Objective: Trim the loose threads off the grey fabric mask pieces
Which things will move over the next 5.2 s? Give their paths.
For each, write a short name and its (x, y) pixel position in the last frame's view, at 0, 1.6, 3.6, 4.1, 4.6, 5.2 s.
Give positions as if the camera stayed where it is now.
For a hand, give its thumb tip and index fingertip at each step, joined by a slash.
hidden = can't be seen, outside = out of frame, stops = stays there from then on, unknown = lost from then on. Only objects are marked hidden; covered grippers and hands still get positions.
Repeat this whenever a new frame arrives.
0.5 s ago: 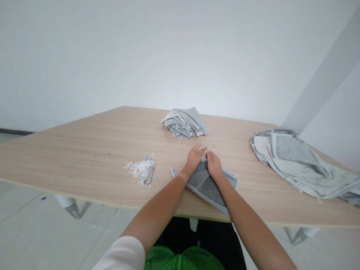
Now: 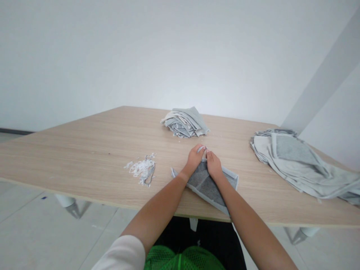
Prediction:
grey fabric mask piece: (207, 182) (206, 181) (202, 168) (205, 166) (204, 172) (204, 171)
purple thread snips: (206, 152) (214, 150) (221, 149) (222, 149) (224, 149) (223, 154)
left hand: (205, 148)/(206, 151) (195, 149)/(197, 149) (185, 145)/(183, 144) (195, 155)/(197, 156) (200, 158)/(201, 153) (204, 157)/(204, 157)
right hand: (208, 152)/(205, 158) (217, 148)/(212, 157) (223, 149)/(217, 158) unknown

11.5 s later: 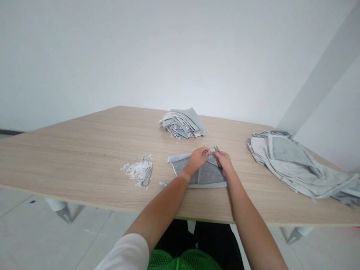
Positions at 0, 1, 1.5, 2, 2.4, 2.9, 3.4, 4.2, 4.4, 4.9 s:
purple thread snips: (217, 150) (215, 151) (214, 151) (212, 150) stops

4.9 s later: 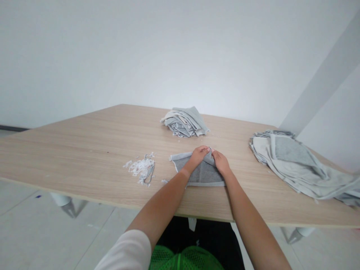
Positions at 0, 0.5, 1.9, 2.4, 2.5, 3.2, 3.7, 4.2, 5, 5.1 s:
grey fabric mask piece: (204, 171) (204, 171) (204, 168) (200, 164) (198, 163) (205, 164) (205, 164) (205, 164) (206, 169) (206, 169)
purple thread snips: (212, 151) (213, 150) (226, 147) (225, 149) (224, 150) (225, 152) (227, 153) (230, 154) (222, 148) (221, 148)
left hand: (210, 150)/(211, 152) (210, 150)/(210, 152) (200, 159)/(202, 157) (192, 152)/(191, 153) (190, 152)/(190, 152) (185, 151)/(184, 151) (186, 149)/(189, 150) (180, 150)/(181, 149) (204, 146)/(204, 153) (204, 147)/(204, 153)
right hand: (213, 150)/(212, 158) (215, 150)/(213, 158) (220, 151)/(220, 154) (219, 152)/(221, 154) (218, 152)/(218, 154) (219, 156)/(218, 157) (223, 158)/(221, 160) (226, 159)/(224, 162) (211, 150)/(220, 151) (211, 151)/(219, 152)

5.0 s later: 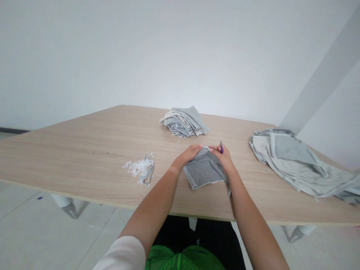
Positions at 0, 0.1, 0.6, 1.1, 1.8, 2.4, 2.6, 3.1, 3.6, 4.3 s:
grey fabric mask piece: (206, 169) (206, 169) (206, 170) (206, 170) (206, 169) (208, 168) (209, 164) (209, 160) (207, 154) (207, 157)
purple thread snips: (221, 147) (221, 147) (220, 148) (219, 148) (221, 147) (228, 147) (235, 148) (249, 154) (259, 155) (260, 156)
left hand: (203, 146)/(203, 152) (203, 146)/(203, 153) (206, 149)/(205, 151) (207, 150)/(207, 151) (206, 147)/(204, 153) (198, 155)/(204, 151) (192, 154)/(195, 151) (184, 150)/(185, 148) (194, 139)/(197, 136) (195, 138)/(198, 139)
right hand: (211, 150)/(219, 151) (210, 150)/(219, 152) (210, 151)/(218, 153) (210, 152)/(217, 153) (211, 151)/(219, 152) (218, 149)/(225, 151) (224, 148)/(231, 151) (240, 149)/(245, 154) (250, 151)/(256, 155) (250, 151)/(257, 155)

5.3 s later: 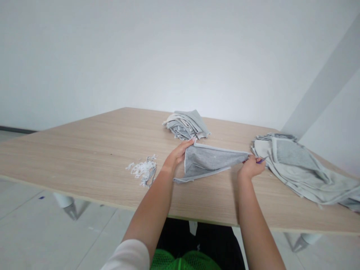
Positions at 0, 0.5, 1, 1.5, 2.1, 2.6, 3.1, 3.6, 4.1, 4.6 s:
grey fabric mask piece: (208, 160) (208, 162) (206, 165) (202, 166) (202, 166) (202, 166) (202, 166) (197, 163) (196, 157) (206, 155)
purple thread snips: (261, 160) (261, 161) (239, 156) (218, 151) (220, 150) (221, 150) (220, 151) (208, 157) (204, 161) (223, 158)

